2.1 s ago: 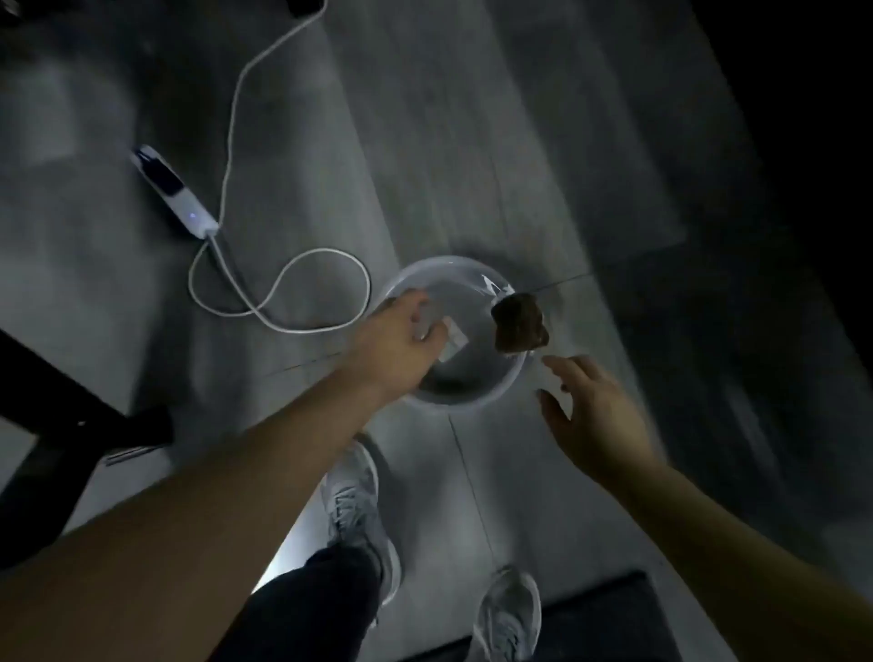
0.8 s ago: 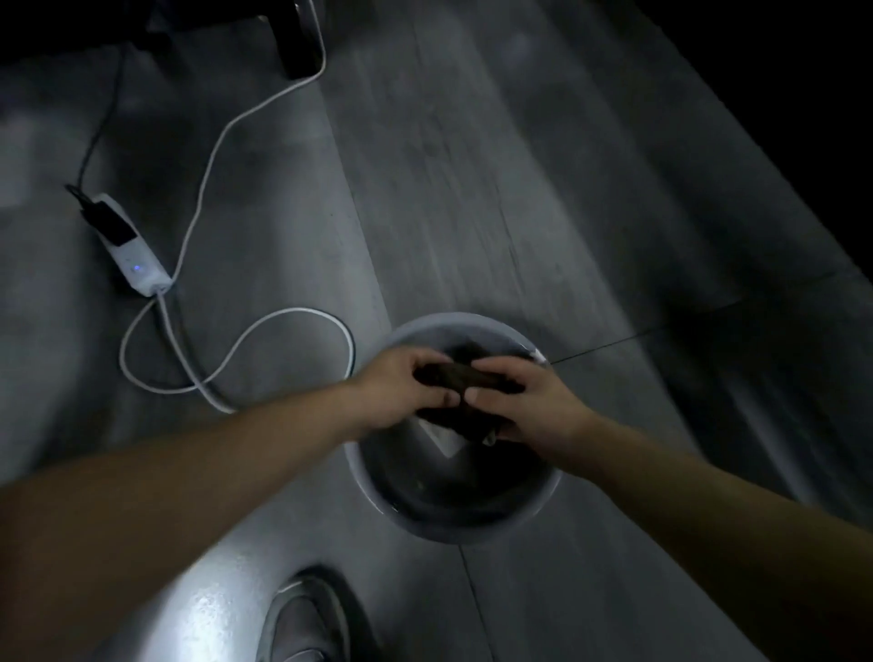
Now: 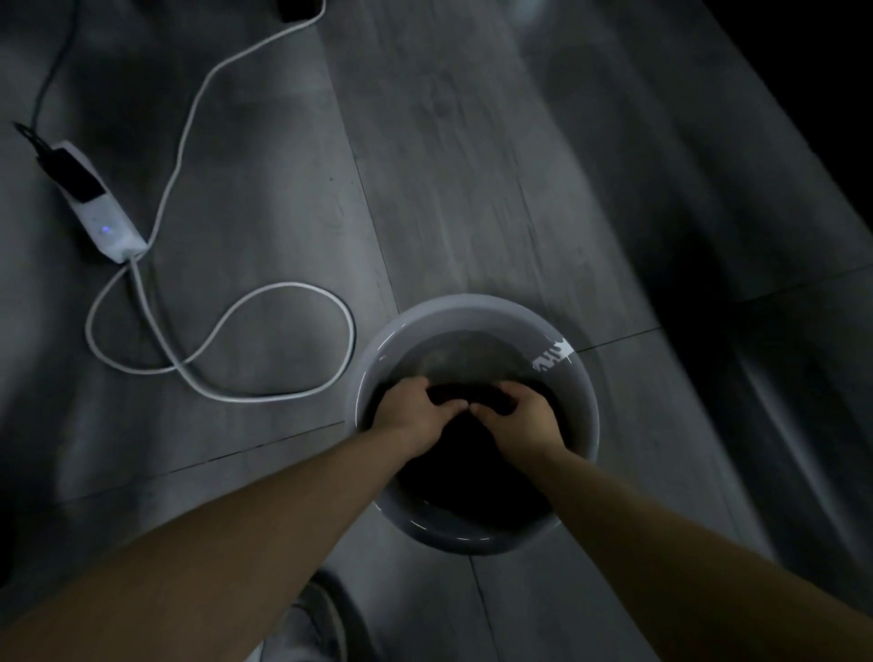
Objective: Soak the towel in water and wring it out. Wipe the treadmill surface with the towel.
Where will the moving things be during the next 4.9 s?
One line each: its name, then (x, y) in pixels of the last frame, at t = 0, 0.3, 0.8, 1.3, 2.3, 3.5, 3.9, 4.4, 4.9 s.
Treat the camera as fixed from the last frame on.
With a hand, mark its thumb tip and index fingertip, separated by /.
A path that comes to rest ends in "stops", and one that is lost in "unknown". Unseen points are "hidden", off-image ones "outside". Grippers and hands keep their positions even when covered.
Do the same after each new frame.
small brown towel: (468, 410) (476, 415) (466, 422) (463, 415) (460, 431) (623, 395) outside outside outside
left hand: (466, 399)/(438, 399) (465, 386)/(459, 388) (457, 363)/(474, 395) (452, 366)/(458, 376) (447, 380)/(457, 393) (573, 369)/(569, 398) outside outside outside
right hand: (470, 406)/(485, 389) (484, 392)/(482, 383) (473, 366)/(457, 387) (465, 380)/(454, 380) (467, 386)/(445, 397) (603, 371)/(572, 378) outside outside outside

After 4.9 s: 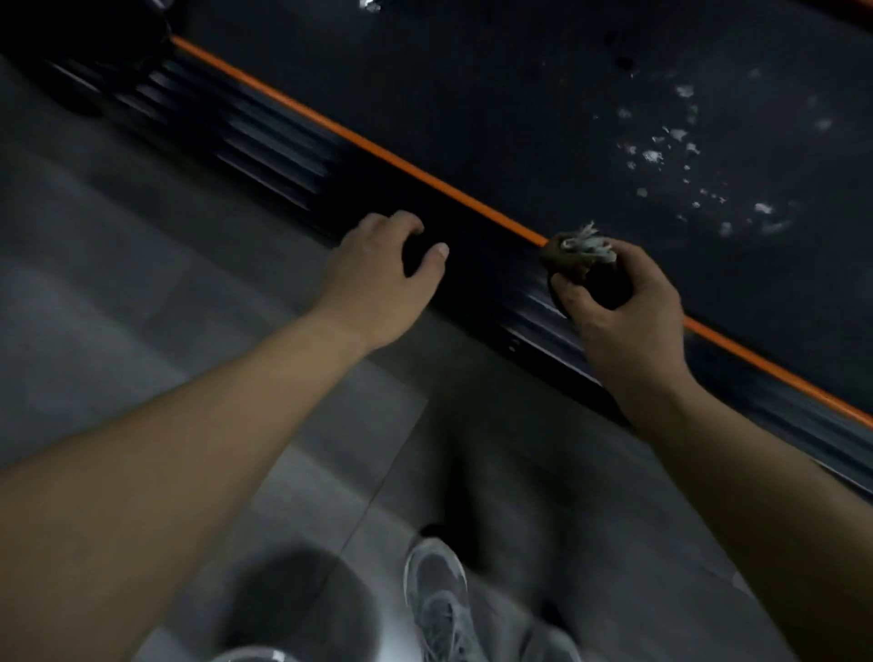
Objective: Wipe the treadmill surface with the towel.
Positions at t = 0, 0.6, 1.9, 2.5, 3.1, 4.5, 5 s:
small brown towel: (584, 265) (474, 61) outside outside outside outside outside
left hand: (440, 242)/(420, 226) (388, 47)/(375, 50) outside outside outside outside outside
right hand: (557, 272)/(579, 235) (462, 73)/(476, 48) outside outside outside outside outside

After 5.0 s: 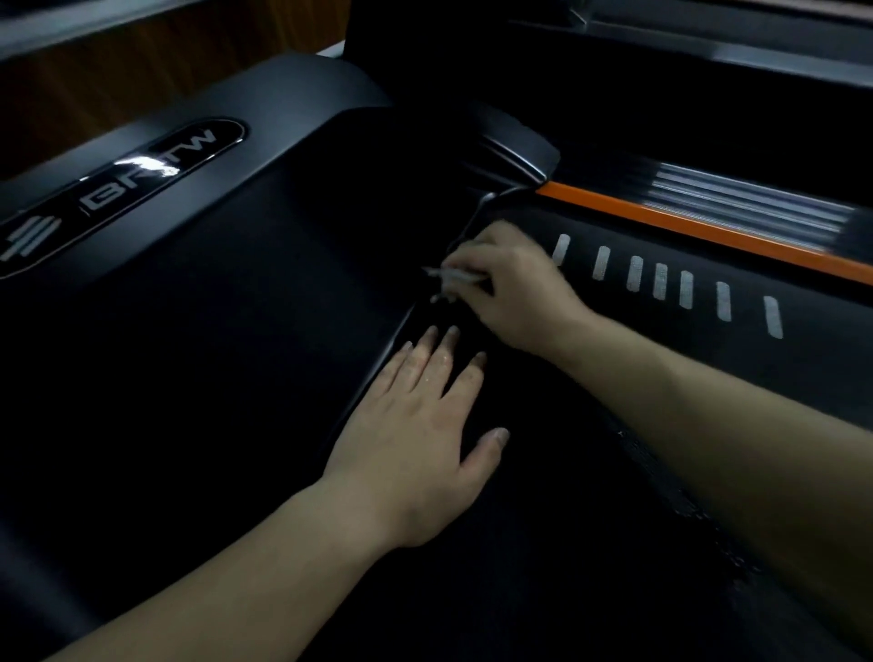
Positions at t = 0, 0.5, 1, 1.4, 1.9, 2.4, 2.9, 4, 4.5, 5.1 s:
small brown towel: (460, 281) (469, 291) (461, 320) (457, 327) (456, 331) (449, 400) (421, 423) (410, 581) (538, 448) (587, 275)
left hand: (510, 417)/(488, 329) (500, 429)/(481, 343) (482, 538)/(447, 413) (472, 587)/(428, 450) (460, 644)/(395, 500) (455, 640)/(386, 494) outside/(272, 610) outside (438, 503)/(411, 412) (537, 369)/(505, 306)
right hand: (455, 281)/(453, 269) (460, 306)/(457, 281) (449, 332)/(445, 309) (448, 343)/(444, 316) (440, 347)/(444, 326) (436, 426)/(427, 388) (400, 441)/(406, 406) (387, 620)/(378, 566) (515, 510)/(514, 415) (572, 299)/(563, 262)

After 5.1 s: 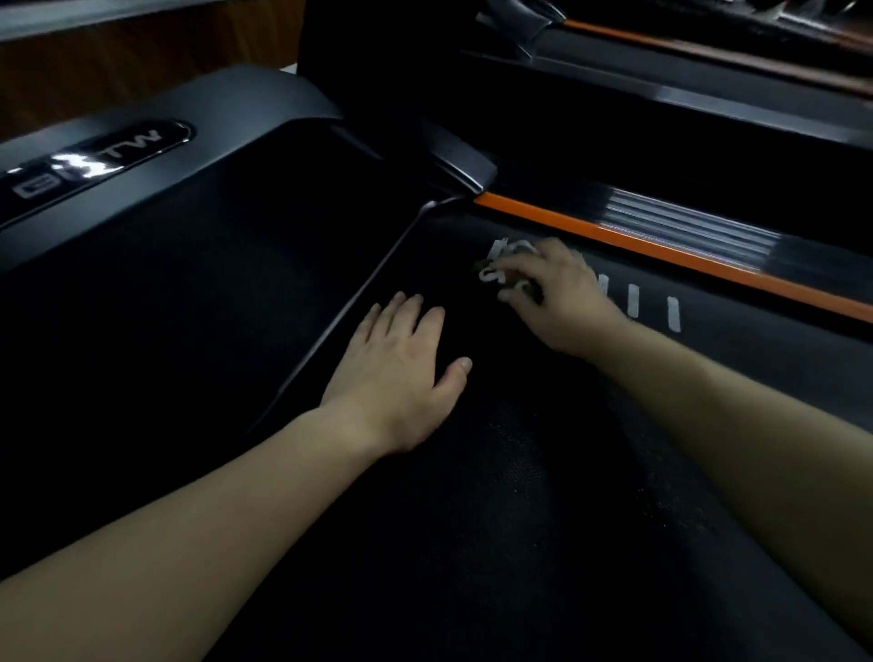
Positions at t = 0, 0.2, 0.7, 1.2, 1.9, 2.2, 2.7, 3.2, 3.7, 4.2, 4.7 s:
small brown towel: (513, 273) (521, 232) (488, 252) (513, 246) (480, 310) (464, 336) (462, 368) (509, 378) (425, 547) outside outside
left hand: (463, 354)/(438, 299) (468, 351)/(440, 295) (472, 350)/(441, 293) (468, 360)/(440, 300) (451, 405)/(413, 324) (447, 412)/(411, 329) (401, 523)/(357, 397) (391, 563)/(356, 422) (355, 545)/(355, 438) (349, 542)/(362, 444) (389, 505)/(397, 413)
right hand: (500, 295)/(493, 262) (516, 238)/(510, 220) (486, 265)/(483, 241) (517, 250)/(514, 225) (481, 334)/(465, 300) (467, 360)/(450, 324) (470, 394)/(449, 355) (507, 406)/(498, 359) (439, 600)/(400, 533) outside outside

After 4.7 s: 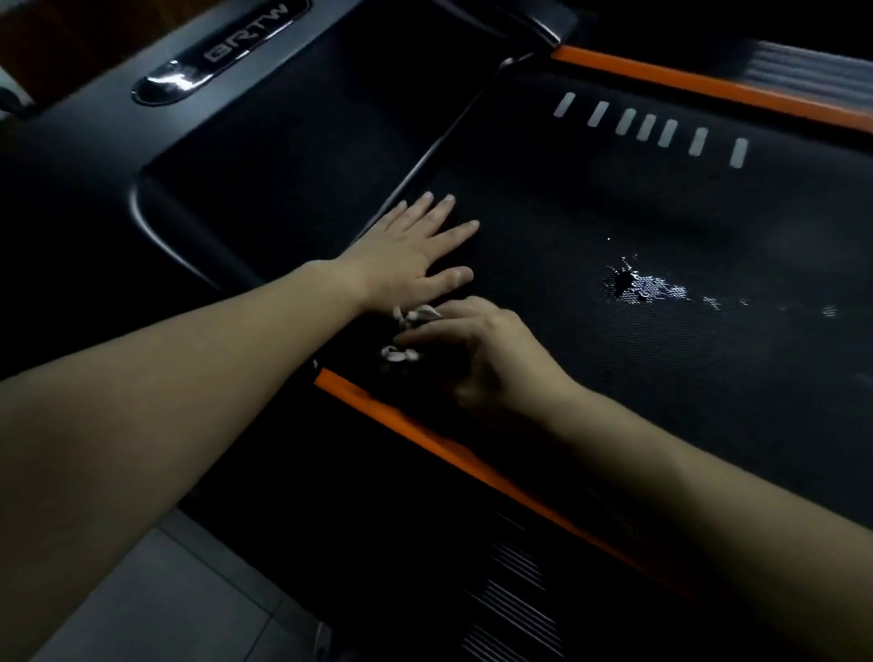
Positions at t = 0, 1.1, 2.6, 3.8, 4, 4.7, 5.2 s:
small brown towel: (420, 348) (644, 141) (708, 105) (680, 170) (677, 185) (632, 253) (667, 258)
left hand: (464, 271)/(472, 219) (540, 202)/(533, 159) (603, 209)/(593, 163) (596, 217)/(587, 171) (595, 217)/(585, 172) (567, 219)/(573, 183) (557, 247)/(558, 200)
right hand: (428, 379)/(396, 335) (641, 152)/(642, 122) (711, 114)/(710, 89) (686, 184)/(675, 160) (690, 202)/(677, 177) (640, 280)/(623, 249) (676, 283)/(662, 251)

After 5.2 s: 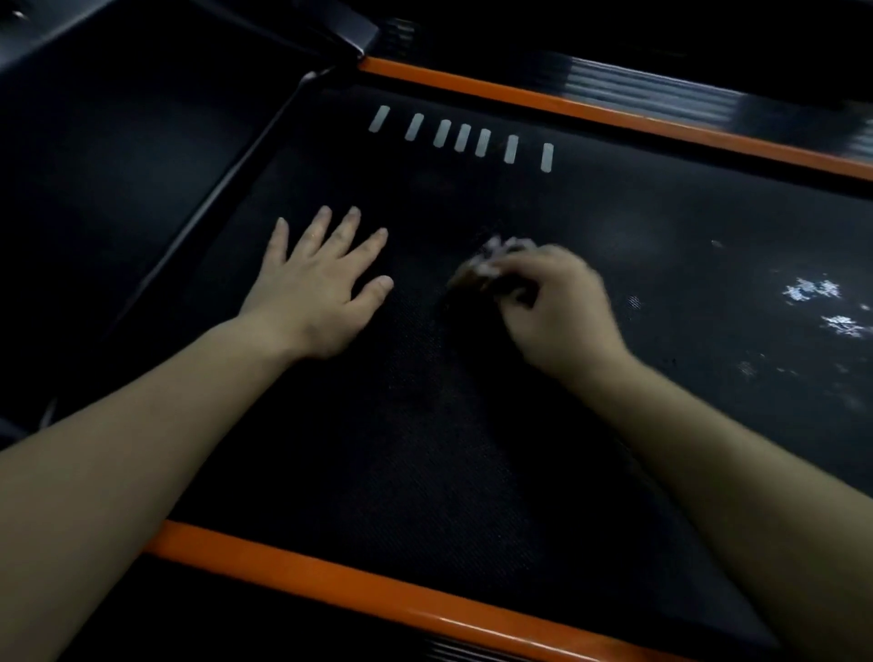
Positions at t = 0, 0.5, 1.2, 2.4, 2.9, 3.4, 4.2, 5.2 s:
small brown towel: (491, 273) (461, 378) (561, 418) (542, 366) (512, 423) (534, 321) (541, 214) (536, 134)
left hand: (384, 277)/(380, 223) (386, 292)/(378, 236) (405, 310)/(390, 256) (434, 320)/(403, 258) (435, 318)/(404, 257) (454, 277)/(437, 226) (471, 252)/(455, 199) (477, 248)/(461, 191)
right hand: (504, 297)/(486, 267) (481, 410)/(454, 371) (554, 445)/(535, 409) (536, 395)/(513, 324) (507, 439)/(485, 376) (509, 334)/(500, 307) (531, 211)/(523, 184) (530, 125)/(527, 102)

